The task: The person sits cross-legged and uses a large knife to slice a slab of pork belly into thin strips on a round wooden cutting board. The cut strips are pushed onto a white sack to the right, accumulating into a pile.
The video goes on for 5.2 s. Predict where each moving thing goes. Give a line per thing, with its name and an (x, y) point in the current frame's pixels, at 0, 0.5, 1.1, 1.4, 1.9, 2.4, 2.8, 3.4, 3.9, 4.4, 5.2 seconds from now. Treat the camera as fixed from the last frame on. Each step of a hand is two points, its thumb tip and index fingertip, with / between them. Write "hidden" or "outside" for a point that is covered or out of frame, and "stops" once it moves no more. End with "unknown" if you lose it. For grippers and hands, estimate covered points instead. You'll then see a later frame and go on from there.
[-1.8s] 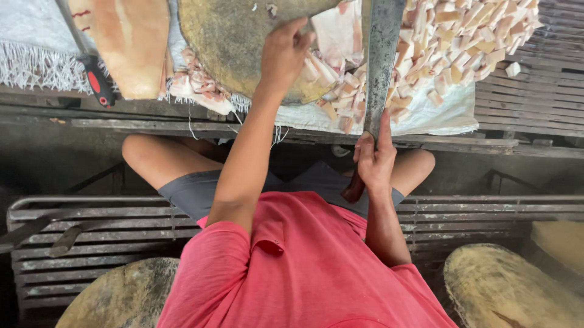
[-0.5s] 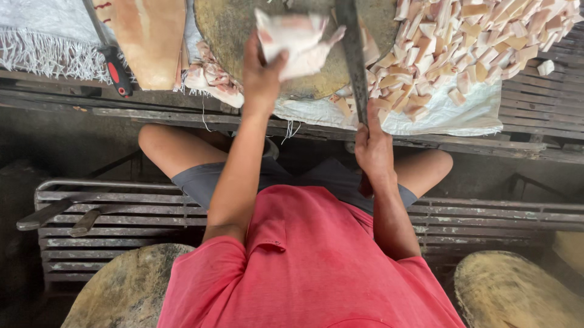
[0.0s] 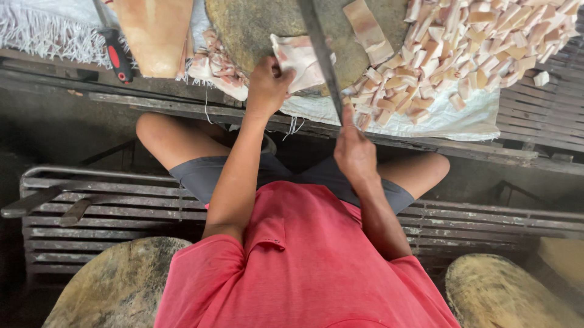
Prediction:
large machete knife: (328, 73) (329, 79) (503, 123) (333, 76) (380, 75) (356, 88) (378, 112) (339, 105) (335, 80) (380, 70) (250, 49)
small pork belly piece: (301, 62) (301, 69) (315, 58) (315, 58) (326, 58) (326, 63) (337, 50) (303, 51) (292, 38) hidden hidden
long tan pork belly slab: (157, 35) (157, 35) (157, 35) (157, 35) (157, 35) (157, 35) (157, 35) (157, 35) (157, 35) (157, 35) outside
left hand: (292, 70)/(284, 67) (293, 73)/(284, 67) (287, 69)/(269, 67) (291, 71)/(274, 57) (333, 64)/(303, 47) (327, 42)/(288, 31) (348, 73)/(316, 19) (303, 65)/(282, 22) (308, 44)/(287, 11) outside (176, 30)/(126, 27)
right hand: (342, 132)/(349, 103) (344, 140)/(354, 112) (417, 147)/(471, 140) (350, 141)/(357, 112) (392, 136)/(398, 109) (368, 148)/(378, 122) (379, 159)/(390, 132) (349, 161)/(357, 132) (355, 149)/(364, 118) (375, 128)/(392, 96) (276, 105)/(277, 71)

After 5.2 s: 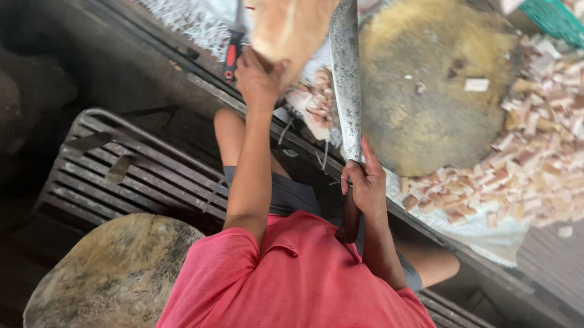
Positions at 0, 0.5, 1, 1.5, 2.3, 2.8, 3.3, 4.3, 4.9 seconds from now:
large machete knife: (349, 109) (346, 107) (426, 154) (462, 183) (583, 320) (436, 166) (412, 150) (427, 154) (423, 155)
long tan pork belly slab: (290, 32) (282, 37) (344, 24) (422, 124) (408, 129) (395, 132) (391, 141) (429, 139) (418, 135)
left hand: (285, 64)/(246, 46) (263, 53)/(260, 46) (380, 19)/(381, 17) (368, 156)/(387, 152) (359, 146)/(337, 113) (343, 148)/(343, 133) (351, 152)/(352, 134) (379, 142)/(375, 130) (372, 140)/(371, 130)
right hand: (350, 164)/(364, 136) (347, 159)/(358, 131) (402, 201)/(428, 177) (428, 240)/(456, 226) (469, 261)/(521, 267) (417, 228)/(442, 213) (400, 216)/(418, 195) (416, 214)/(437, 195) (409, 220)/(430, 200)

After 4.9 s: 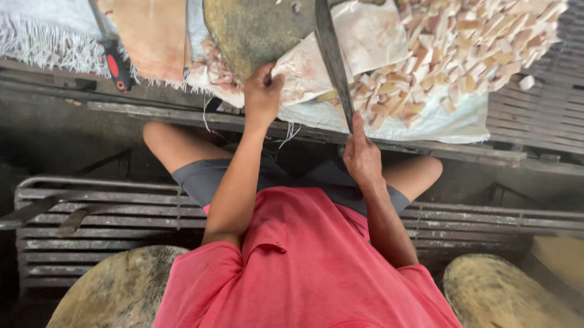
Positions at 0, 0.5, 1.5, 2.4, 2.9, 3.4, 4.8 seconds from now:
large machete knife: (338, 73) (403, 71) (491, 106) (420, 84) (403, 88) (316, 98) (328, 69)
long tan pork belly slab: (324, 55) (330, 54) (343, 51) (372, 41) (370, 25) (254, 13) (296, 66)
left hand: (283, 79)/(280, 69) (287, 81)/(278, 74) (267, 74)/(258, 65) (364, 23)/outside (366, 3)/outside outside (283, 79)/(255, 43)
right hand: (353, 142)/(361, 114) (389, 141)/(414, 116) (395, 153)/(433, 130) (398, 140)/(424, 114) (387, 147)/(407, 122) (341, 151)/(343, 127) (351, 138)/(360, 108)

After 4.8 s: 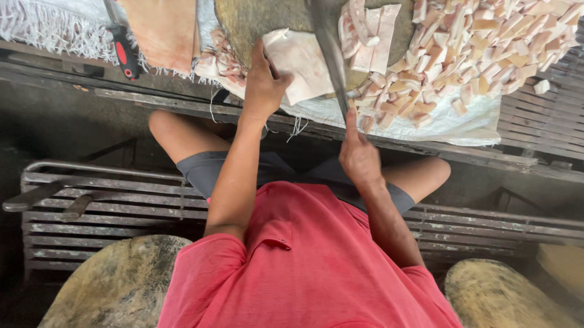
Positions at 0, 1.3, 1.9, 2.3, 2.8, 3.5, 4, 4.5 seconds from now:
large machete knife: (334, 68) (440, 67) (358, 74) (406, 77) (362, 83) (362, 87) (383, 82) (371, 93)
long tan pork belly slab: (301, 64) (313, 59) (316, 59) (330, 57) (322, 48) (311, 39) (318, 33) (325, 28)
left hand: (288, 77)/(261, 40) (297, 71)/(284, 51) (307, 74)/(293, 54) (336, 70)/(297, 40) (344, 44)/(284, 26) (333, 42)/(284, 28) (350, 51)/(298, 16) (357, 55)/(294, 22)
right hand: (354, 139)/(365, 108) (395, 137)/(429, 115) (363, 138)/(376, 111) (408, 137)/(419, 113) (375, 141)/(382, 114) (382, 144)/(385, 115) (389, 135)/(396, 106) (390, 153)/(396, 126)

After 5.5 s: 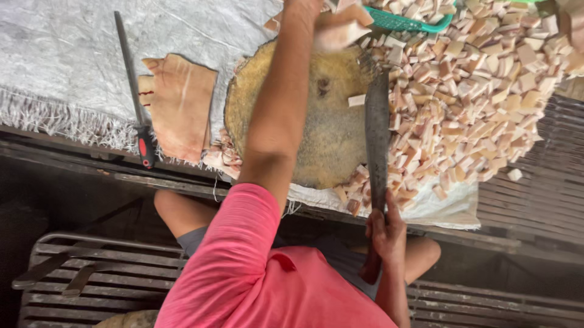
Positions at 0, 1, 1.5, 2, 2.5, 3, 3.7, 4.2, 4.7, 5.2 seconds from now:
large machete knife: (377, 164) (279, 154) (284, 154) (362, 166) (348, 168) (346, 161) (336, 163) (309, 158) (349, 157) (316, 154)
red-stained pork belly slab: (181, 105) (174, 106) (177, 105) (272, 98) (306, 144) (301, 143) (301, 145) (296, 146) (302, 147) (297, 149)
left hand: outside (185, 133)/(147, 132) (158, 119)/(158, 115) (294, 128)/(296, 111) (275, 175)/(280, 167) (272, 151)/(246, 136) (264, 145)/(255, 141) (255, 145)/(246, 140) (289, 145)/(273, 131) (286, 148)/(271, 132)
right hand: (377, 214)/(389, 191) (295, 202)/(297, 175) (296, 200)/(300, 173) (352, 221)/(369, 198) (355, 226)/(364, 205) (363, 217)/(372, 194) (353, 221)/(360, 198) (331, 215)/(333, 190) (356, 207)/(365, 183) (335, 204)/(337, 180)

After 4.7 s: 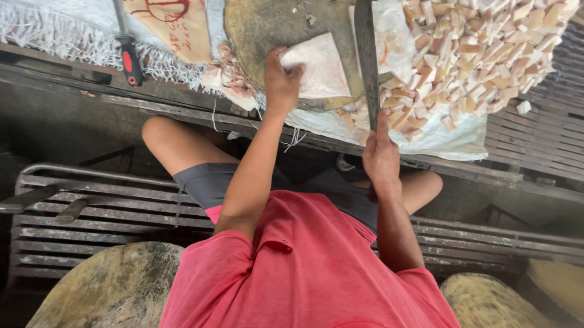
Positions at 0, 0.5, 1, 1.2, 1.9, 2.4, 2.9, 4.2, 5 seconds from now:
large machete knife: (370, 82) (335, 76) (332, 87) (348, 88) (333, 86) (376, 114) (346, 114) (400, 123) (398, 114)
red-stained pork belly slab: (318, 68) (312, 71) (306, 72) (313, 69) (323, 69) (330, 72) (319, 68) outside hidden
square red-stained pork piece: (388, 41) (380, 40) (380, 40) (380, 40) (380, 40) (380, 40) (380, 40) (380, 40) (343, 56)
left hand: (301, 66)/(283, 49) (298, 70)/(281, 49) (299, 65)/(283, 44) (302, 68)/(285, 47) (281, 82)/(269, 60) (321, 84)/(291, 59) (333, 62)/(310, 52) outside (320, 61)/(313, 57)
right hand: (373, 139)/(386, 112) (352, 135)/(357, 107) (354, 144)/(361, 117) (357, 145)/(366, 118) (345, 147)/(352, 121) (383, 165)/(393, 142) (364, 170)/(370, 145) (390, 164)/(407, 143) (383, 168)/(403, 145)

